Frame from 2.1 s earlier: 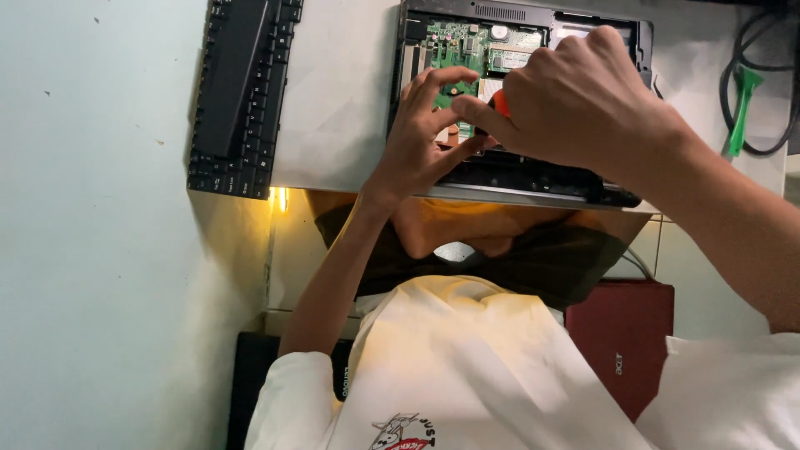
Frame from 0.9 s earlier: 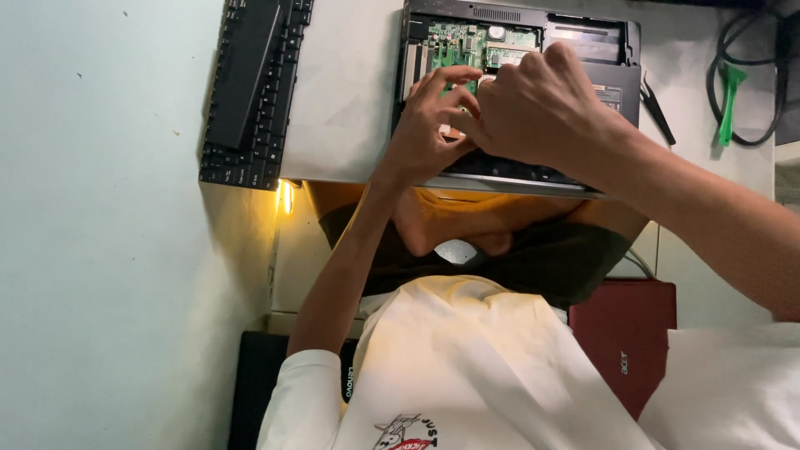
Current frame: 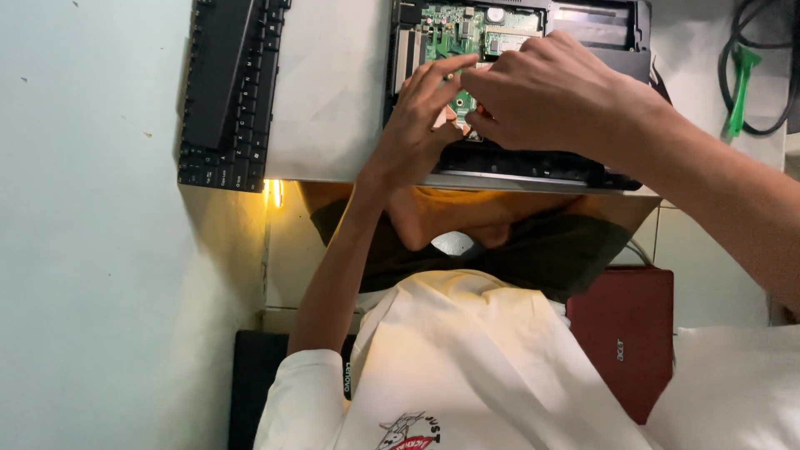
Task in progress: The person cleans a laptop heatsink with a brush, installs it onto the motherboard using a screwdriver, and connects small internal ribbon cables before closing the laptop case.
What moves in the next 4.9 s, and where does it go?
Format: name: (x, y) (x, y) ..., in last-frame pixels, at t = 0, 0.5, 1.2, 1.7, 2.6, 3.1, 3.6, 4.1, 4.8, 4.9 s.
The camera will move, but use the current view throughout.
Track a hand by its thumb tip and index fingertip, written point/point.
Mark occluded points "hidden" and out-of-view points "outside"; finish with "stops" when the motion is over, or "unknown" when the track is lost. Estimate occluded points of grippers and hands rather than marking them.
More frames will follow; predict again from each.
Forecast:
orange and black screwdriver: (481, 111) (484, 118) (624, 44) (718, 64) (650, 64) stops
black curved tweezers: (661, 87) (661, 87) (661, 87) (661, 87) (545, 39) (549, 71) (543, 75) (546, 87) (543, 89) (554, 79)
left hand: (464, 128)/(485, 65) (440, 114)/(472, 88) (432, 109)/(450, 105) (466, 119)/(458, 101) (496, 27)/(506, 34) (486, 52)/(487, 57) (485, 55)/(488, 57) (494, 85)/(492, 84) (494, 106)/(491, 100) (495, 107)/(490, 100)
right hand: (469, 105)/(497, 88) (487, 114)/(514, 110) (582, 65)/(602, 38) (695, 91)/(705, 63) (552, 19)/(554, 49) (526, 72)/(537, 71) (521, 78)/(531, 78) (520, 95)/(529, 94) (525, 96)/(530, 94) (540, 80)/(547, 88)

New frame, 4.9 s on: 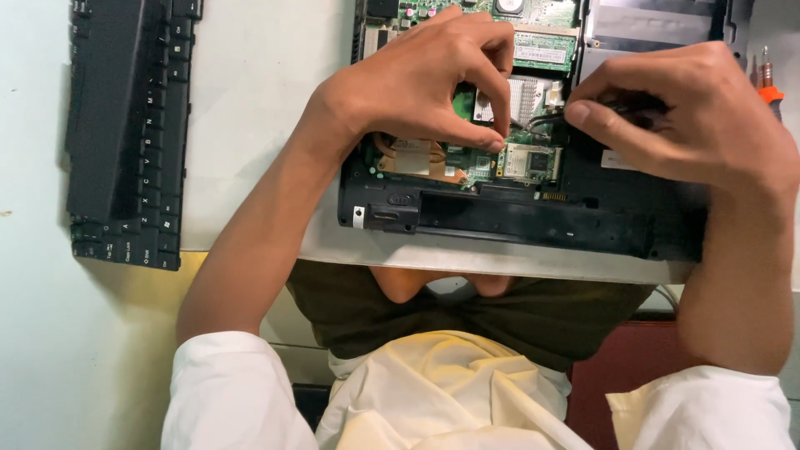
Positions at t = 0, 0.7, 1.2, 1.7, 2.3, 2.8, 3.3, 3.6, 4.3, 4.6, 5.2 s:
black curved tweezers: (598, 110) (620, 88) (607, 106) (599, 114) (579, 129) (546, 162) (534, 168) (537, 168) (546, 152) (538, 165) (526, 172)
left hand: (505, 144)/(499, 133) (489, 133)/(491, 129) (498, 155)/(493, 147) (504, 152)/(494, 146) (504, 153)/(489, 141) (510, 153)/(493, 144) (502, 155)/(490, 143) (500, 154)/(492, 143) (501, 152)/(491, 145) (502, 152)/(492, 148) (503, 144)/(490, 140)
right hand: (575, 109)/(584, 117) (597, 84)/(616, 82) (574, 117)/(588, 108) (561, 136)/(588, 116) (554, 153)/(566, 125) (543, 158)/(509, 158) (541, 157)/(514, 160) (540, 159)/(515, 159) (545, 156)/(529, 139) (539, 165)/(509, 157) (518, 177)/(509, 154)

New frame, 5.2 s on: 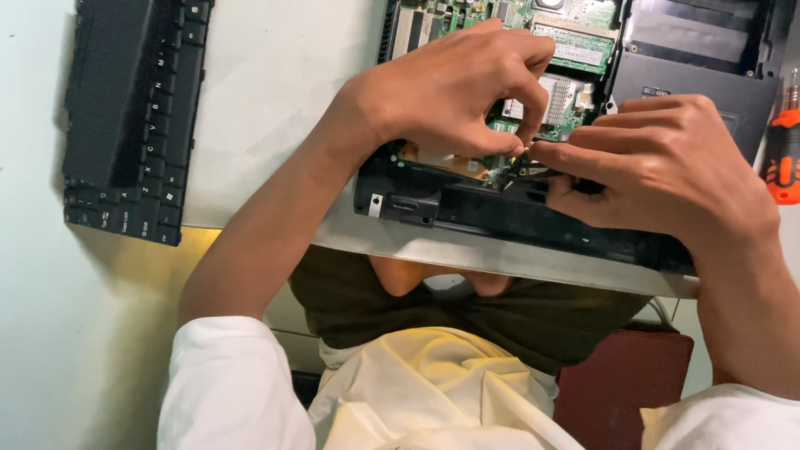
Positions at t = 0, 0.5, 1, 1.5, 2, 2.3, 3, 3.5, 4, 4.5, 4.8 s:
black curved tweezers: (548, 174) (553, 172) (551, 174) (586, 152) (556, 164) (558, 165) (566, 170) (563, 168) (556, 170) (557, 168) (553, 162)
right hand: (541, 178)/(534, 154) (539, 180)/(535, 154) (535, 178)/(534, 156) (576, 154)/(553, 145) (571, 162)/(537, 160) (568, 163)/(543, 158) (547, 176)/(541, 162) (551, 158)/(530, 156) (548, 165)/(530, 152) (542, 165)/(527, 155) (545, 154)/(530, 151)

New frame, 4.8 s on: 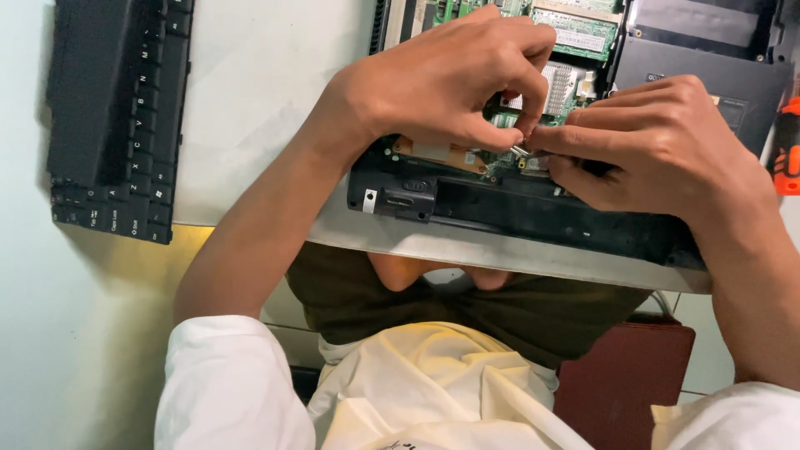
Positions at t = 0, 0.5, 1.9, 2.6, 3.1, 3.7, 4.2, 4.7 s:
black curved tweezers: (555, 155) (668, 97) (608, 115) (577, 167) (580, 197) (577, 202) (576, 201) (712, 96)
left hand: (525, 132)/(511, 130) (516, 129)/(504, 123) (522, 148)/(502, 151) (519, 152)/(498, 147) (518, 149)/(498, 146) (519, 146)/(497, 152) (521, 146)/(500, 148) (526, 124)/(508, 132)
right hand: (546, 146)/(531, 144) (616, 104)/(624, 90) (585, 106)/(581, 101) (569, 175)/(557, 154) (555, 203)/(525, 160) (545, 205)/(529, 164) (540, 199)/(531, 162) (652, 106)/(650, 61)

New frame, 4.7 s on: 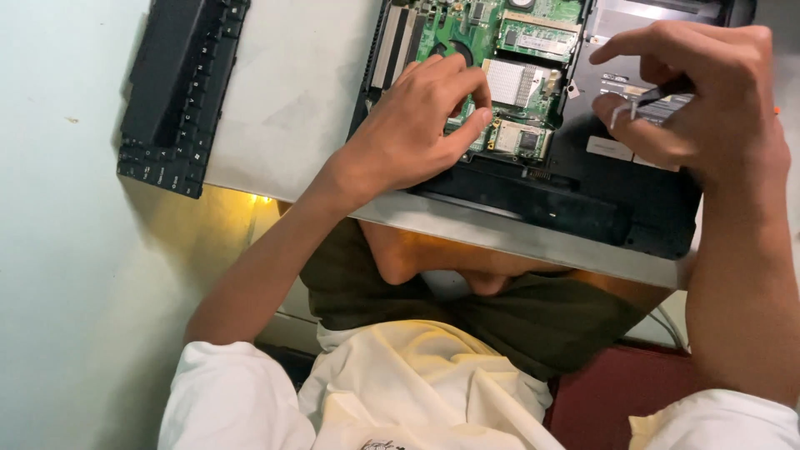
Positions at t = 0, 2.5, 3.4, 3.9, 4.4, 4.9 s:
black curved tweezers: (658, 94) hidden outside outside (787, 98) (787, 98)
black laptop battery: (162, 65) (162, 65) (162, 65) (162, 65) (162, 65) (154, 10)
left hand: (489, 109)/(474, 116) (424, 148)/(434, 97) (372, 187)/(385, 153) (381, 154)/(378, 91) (401, 179)/(404, 97) (201, 104)/(185, 80)

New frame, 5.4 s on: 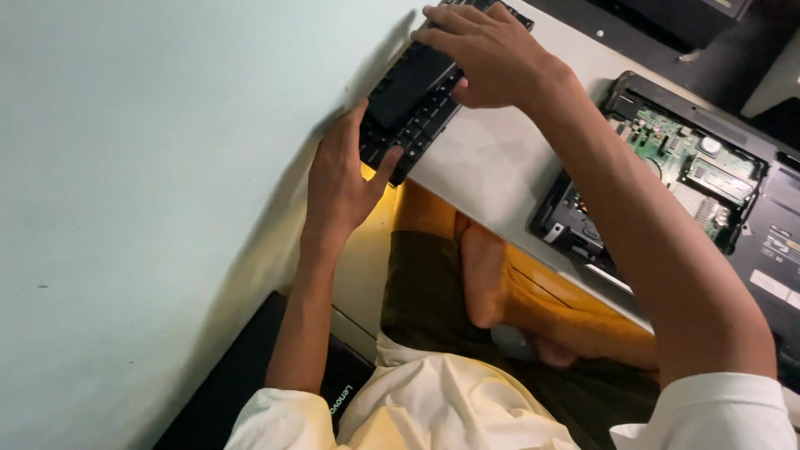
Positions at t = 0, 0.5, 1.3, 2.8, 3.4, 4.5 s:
black laptop battery: (416, 75) (504, 119) (662, 325) (694, 295) (679, 323) hidden
black Axioo laptop: (706, 215) (706, 215) (706, 215) (699, 219) (679, 242) (685, 198)
left hand: (397, 147)/(368, 102) (445, 156)/(432, 110) (579, 309)/(596, 278) (604, 278)/(627, 231) (557, 253)/(594, 247) (626, 101)/(615, 38)
right hand: (458, 88)/(412, 32) (553, 162)/(547, 89) (642, 346)/(674, 308) (705, 344)/(785, 288) (690, 368)/(760, 326) outside

